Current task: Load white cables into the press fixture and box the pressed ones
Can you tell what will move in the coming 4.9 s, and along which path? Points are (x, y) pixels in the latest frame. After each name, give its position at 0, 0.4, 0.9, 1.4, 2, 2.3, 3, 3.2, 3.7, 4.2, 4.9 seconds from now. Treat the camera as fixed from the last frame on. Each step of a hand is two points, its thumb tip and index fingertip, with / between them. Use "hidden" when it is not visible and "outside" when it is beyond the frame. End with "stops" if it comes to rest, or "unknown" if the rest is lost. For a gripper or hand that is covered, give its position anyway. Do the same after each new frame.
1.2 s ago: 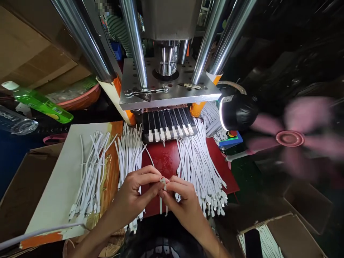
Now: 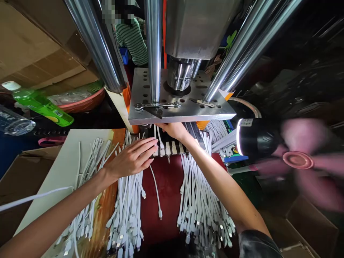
white cable: (155, 134) (155, 131) (155, 129) (156, 142) (155, 132) stops
white cable: (160, 136) (161, 134) (161, 129) (162, 139) (160, 131) stops
white cable: (156, 188) (156, 188) (156, 188) (156, 188) (153, 206) (172, 206) (177, 236) (180, 230) (177, 236) (162, 204) (169, 133)
white cable: hidden hidden hidden hidden hidden hidden (178, 242) (181, 228) (179, 234) (165, 201) (173, 136)
left hand: (151, 158)/(160, 149) (153, 155)/(160, 147) (162, 159)/(162, 142) (157, 127)/(155, 125) (149, 219)/(151, 201) (168, 226)/(163, 203) (180, 248)/outside outside (180, 217)/(186, 218) (162, 149)/(163, 150) (163, 153)/(172, 146)
right hand: (152, 121)/(158, 127) (156, 120)/(161, 128) (169, 142)/(161, 136) (162, 117)/(160, 117) (163, 253)/outside (181, 188)/(185, 194) outside (179, 212)/(173, 215) (174, 225)/(168, 235) (164, 230)/(177, 239) (167, 122)/(171, 129)

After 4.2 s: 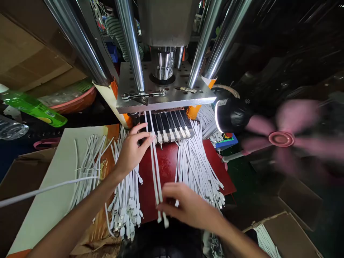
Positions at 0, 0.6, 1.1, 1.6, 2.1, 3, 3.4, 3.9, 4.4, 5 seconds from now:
white cable: (154, 179) (159, 123) (157, 119) (159, 131) (157, 121) stops
white cable: (158, 178) (163, 125) (163, 121) (164, 128) (162, 120) stops
white cable: hidden hidden hidden hidden (130, 165) (166, 178) (181, 193) (164, 185) (166, 192) (174, 195)
white cable: hidden hidden hidden hidden hidden (168, 194) (173, 233) (188, 218) (195, 235) outside
left hand: (153, 135)/(155, 137) (155, 141)/(163, 134) (166, 144)/(165, 131) (160, 120)/(160, 114) (128, 167)/(125, 175) (167, 195)/(170, 197) (180, 213)/(181, 225) (168, 205)/(171, 215) (167, 214)/(169, 222) (175, 228)/(179, 230)
right hand: (158, 202)/(170, 207) (157, 112)/(162, 119) (167, 116)/(165, 118) (168, 119)/(163, 115) (189, 172)/(193, 178) (176, 212)/(178, 219) (177, 201)/(174, 203) (189, 238)/(183, 239) unknown

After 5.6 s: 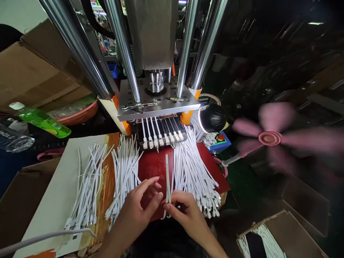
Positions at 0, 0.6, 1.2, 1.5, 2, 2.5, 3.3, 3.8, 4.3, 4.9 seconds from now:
white cable: (167, 185) (165, 190) (168, 124) (165, 127) (164, 125) (164, 125) (165, 130) (163, 126) stops
white cable: (169, 186) (167, 191) (173, 124) (168, 128) (170, 126) (169, 125) (169, 129) (168, 126) stops
white cable: hidden hidden hidden hidden hidden hidden hidden hidden (158, 178) (163, 195)
white cable: hidden hidden hidden hidden hidden hidden hidden hidden (156, 192) (166, 195)
left hand: (163, 192)/(165, 182) (169, 177)/(170, 183) (160, 124)/(159, 128) (164, 140)/(169, 134) (172, 144)/(173, 134) (172, 145)/(172, 134) (164, 124)/(162, 126) (130, 173)/(127, 179) (160, 191)/(163, 194) (170, 178)/(171, 170)
right hand: (161, 203)/(165, 214) (164, 193)/(160, 203) (168, 130)/(175, 136) (161, 120)/(168, 125) (166, 121)/(170, 124) (176, 129)/(168, 127) (173, 120)/(167, 120) (187, 166)/(189, 175) (163, 206)/(165, 218) (169, 185)/(167, 193)

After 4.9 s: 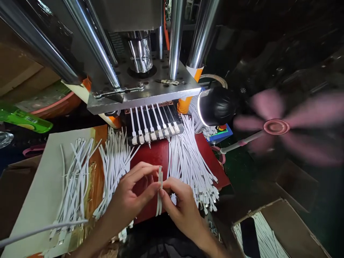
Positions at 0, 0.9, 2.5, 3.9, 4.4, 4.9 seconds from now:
white cable: (159, 190) (155, 170) hidden (167, 122) stops
white cable: (161, 190) (159, 170) hidden (172, 120) stops
left hand: (160, 183)/(163, 173) (156, 130)/(153, 135) (174, 120)/(171, 111) unknown
right hand: (160, 189)/(158, 198) (155, 201)/(164, 209) (172, 110)/(166, 108) unknown

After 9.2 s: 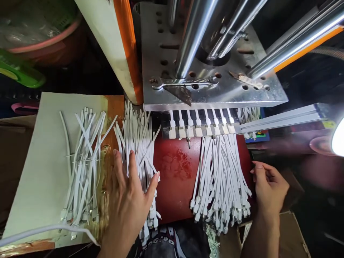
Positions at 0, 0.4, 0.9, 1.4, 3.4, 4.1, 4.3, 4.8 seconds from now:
bunch of joined white cables: hidden hidden hidden hidden outside outside outside (51, 201)
left hand: (158, 173)/(134, 148) (155, 172)/(135, 147) (158, 170)/(137, 147) (156, 170)/(136, 150) outside/(233, 254) outside outside outside/(52, 213)
right hand: (256, 163)/(254, 162) (257, 165)/(254, 162) (262, 166)/(255, 163) (263, 167)/(256, 164) outside (283, 256)/(272, 247) outside (38, 197)/(75, 182)

